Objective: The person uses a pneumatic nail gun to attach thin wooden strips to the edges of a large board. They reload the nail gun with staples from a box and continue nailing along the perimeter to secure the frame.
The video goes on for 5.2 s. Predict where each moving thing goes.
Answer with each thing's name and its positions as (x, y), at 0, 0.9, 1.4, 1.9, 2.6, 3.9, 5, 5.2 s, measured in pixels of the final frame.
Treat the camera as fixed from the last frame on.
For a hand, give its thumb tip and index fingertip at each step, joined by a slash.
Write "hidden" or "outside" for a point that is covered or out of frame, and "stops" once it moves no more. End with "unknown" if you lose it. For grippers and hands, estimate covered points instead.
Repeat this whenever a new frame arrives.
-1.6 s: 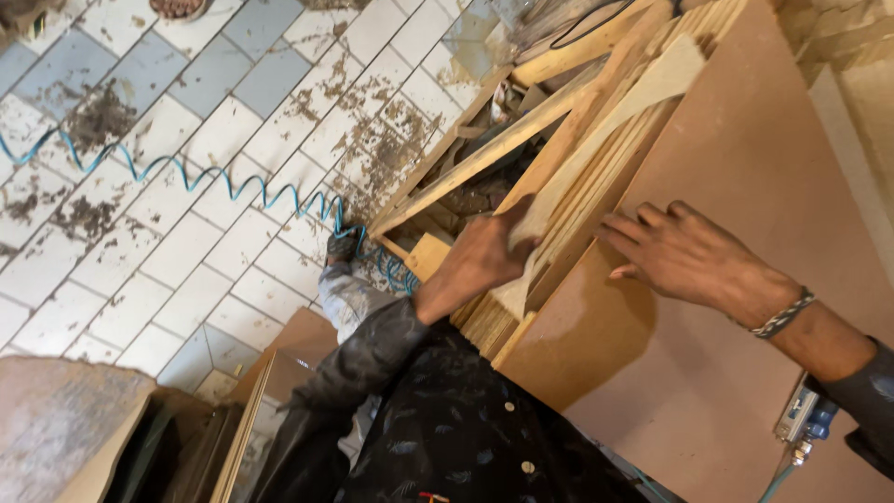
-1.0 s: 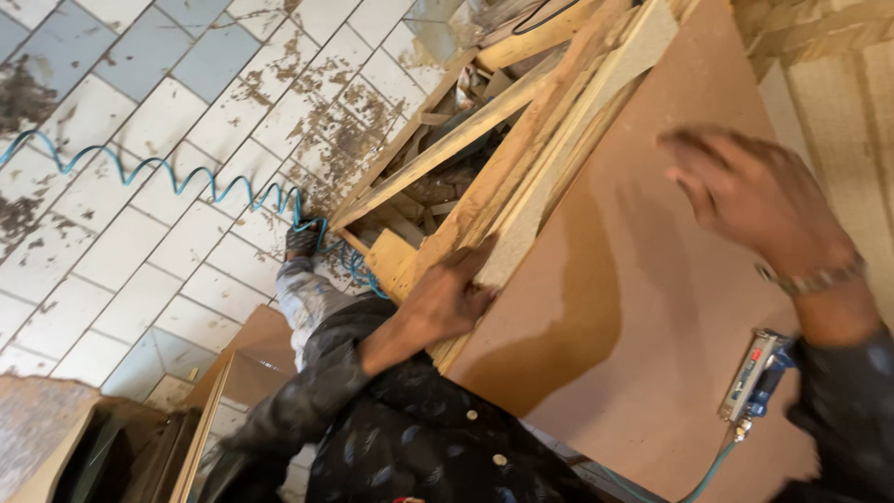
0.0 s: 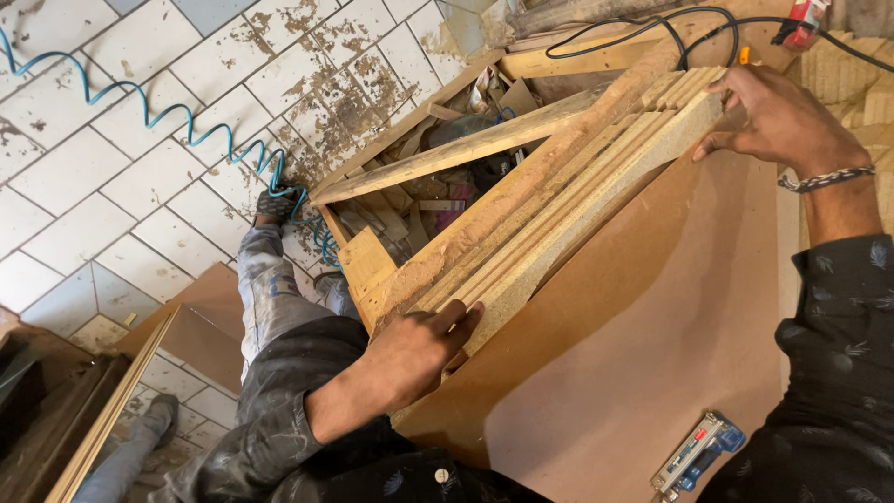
blue pneumatic nail gun: (698, 454) (698, 454) (698, 454) (706, 437) (694, 446) (774, 216) (695, 283) (639, 352)
curved wooden strip: (587, 204) (601, 224) (609, 218) hidden hidden hidden hidden hidden
left hand: (433, 361)/(478, 308) (447, 364)/(496, 332) (466, 374)/(492, 336) (457, 366)/(477, 312) (450, 366)/(471, 317) (472, 391)/(495, 337) (464, 373)/(491, 324) (467, 369)/(493, 321)
right hand: (695, 159)/(718, 88) (707, 142)/(722, 121) (703, 180)/(745, 140) (685, 416)/(716, 441) (693, 442)/(700, 446) (880, 217)/(759, 243) (720, 299)/(687, 315) (667, 362)/(646, 376)

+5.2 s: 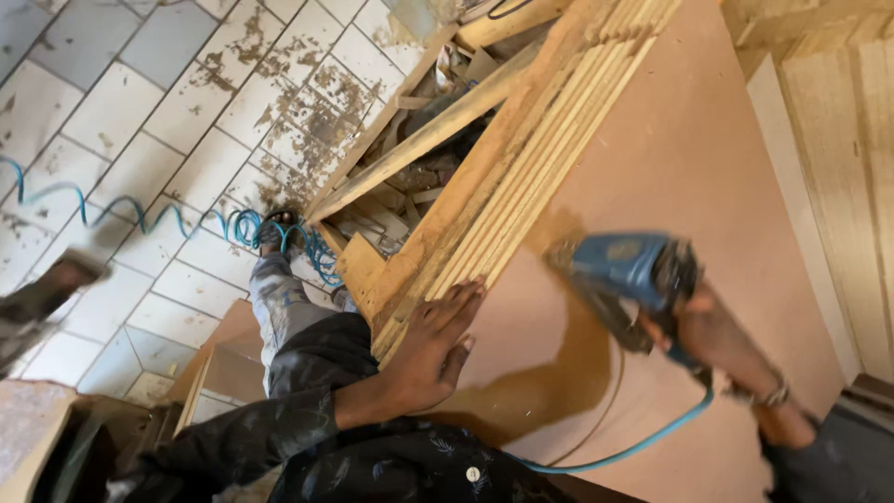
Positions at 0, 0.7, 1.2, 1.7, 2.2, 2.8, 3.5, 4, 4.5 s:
blue pneumatic nail gun: (631, 286) (546, 354) (597, 279) (688, 276) (687, 280) (687, 280) (673, 311) (663, 372) hidden
left hand: (468, 342)/(482, 289) (446, 362)/(454, 304) (440, 364)/(460, 300) (391, 327)/(445, 304) (395, 278)/(374, 236) (591, 278)/(576, 231) (602, 295)/(615, 276) (623, 345)/(631, 331) (636, 363)/(635, 352)
right hand: (667, 291)/(652, 309) (567, 382)/(584, 384) (610, 298)/(614, 300) (597, 299)/(641, 286) (515, 382)/(538, 366) (459, 430)/(448, 425) (520, 448)/(514, 437) (585, 499)/(585, 491) (644, 484)/(647, 480)

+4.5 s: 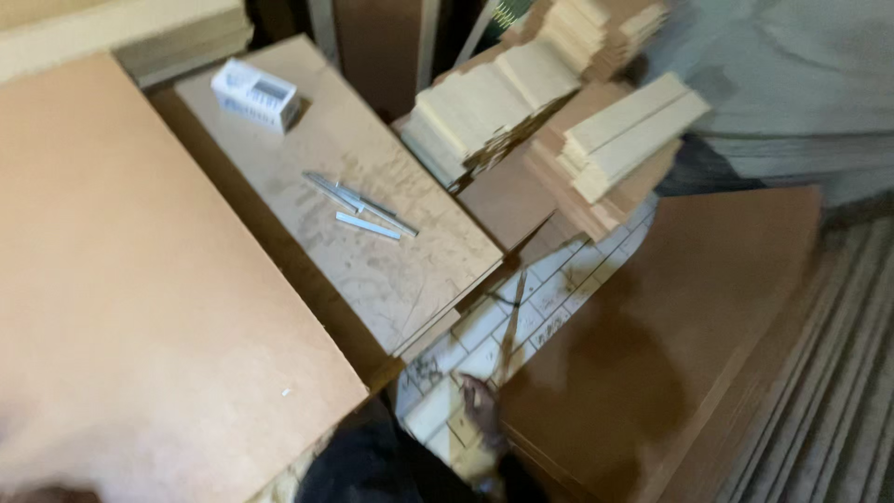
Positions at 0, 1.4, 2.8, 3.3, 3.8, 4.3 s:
straight particleboard strip with purple stripes: hidden hidden (320, 261) (234, 255) (222, 240) (232, 231)
large thin brown board: (126, 307) outside outside outside outside outside
left hand: (59, 447)/outside (326, 442)/(321, 388) (251, 328)/(231, 307) (243, 354)/(227, 342) (266, 333)/(246, 326) (277, 345)/(269, 335)
right hand: (466, 369)/(468, 355) (580, 133)/(598, 98) (307, 229)/(290, 201) (205, 205)/(195, 176) (178, 188)/(165, 163) (207, 193)/(199, 167)

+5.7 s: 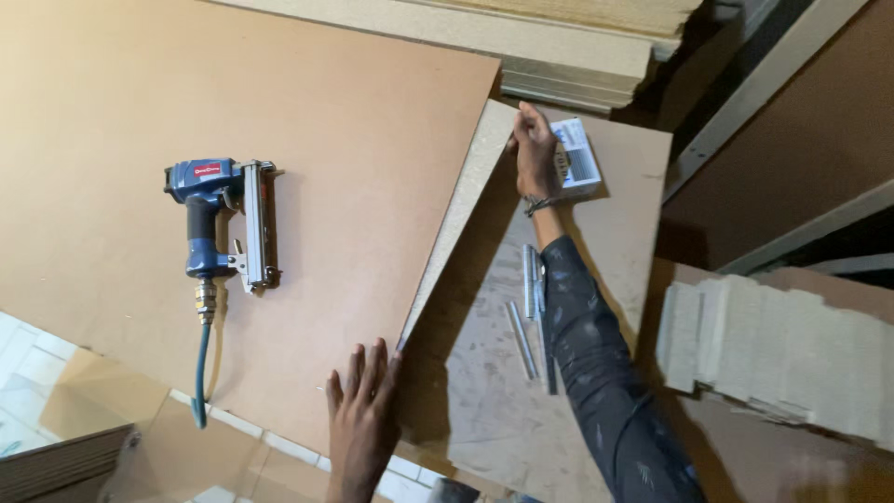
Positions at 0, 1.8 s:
straight particleboard strip with purple stripes: (460, 217) (414, 216)
left hand: (381, 404)/(395, 349) (308, 466)/(310, 402)
right hand: (508, 98)/(518, 84) (481, 109)/(478, 96)

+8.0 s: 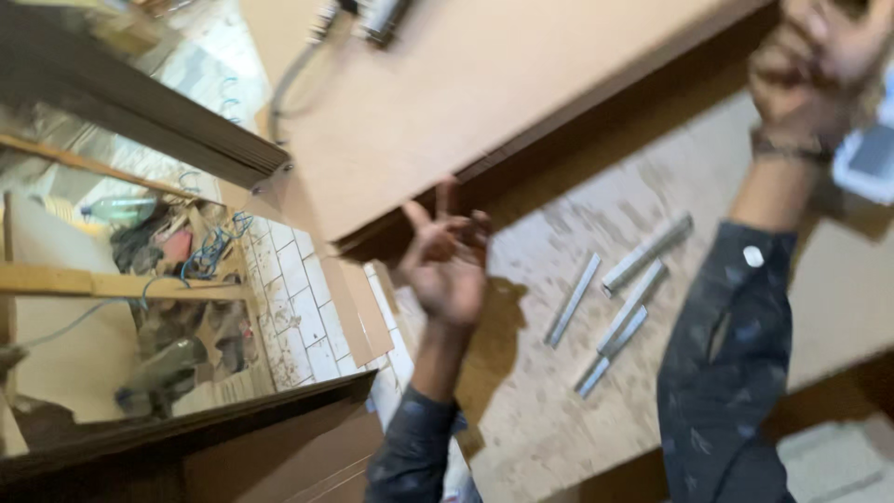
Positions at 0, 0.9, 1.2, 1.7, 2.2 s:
left hand: (436, 226)/(407, 188) (477, 271)/(452, 220) (450, 267)/(429, 223) (447, 270)/(425, 234) (428, 297)/(418, 240)

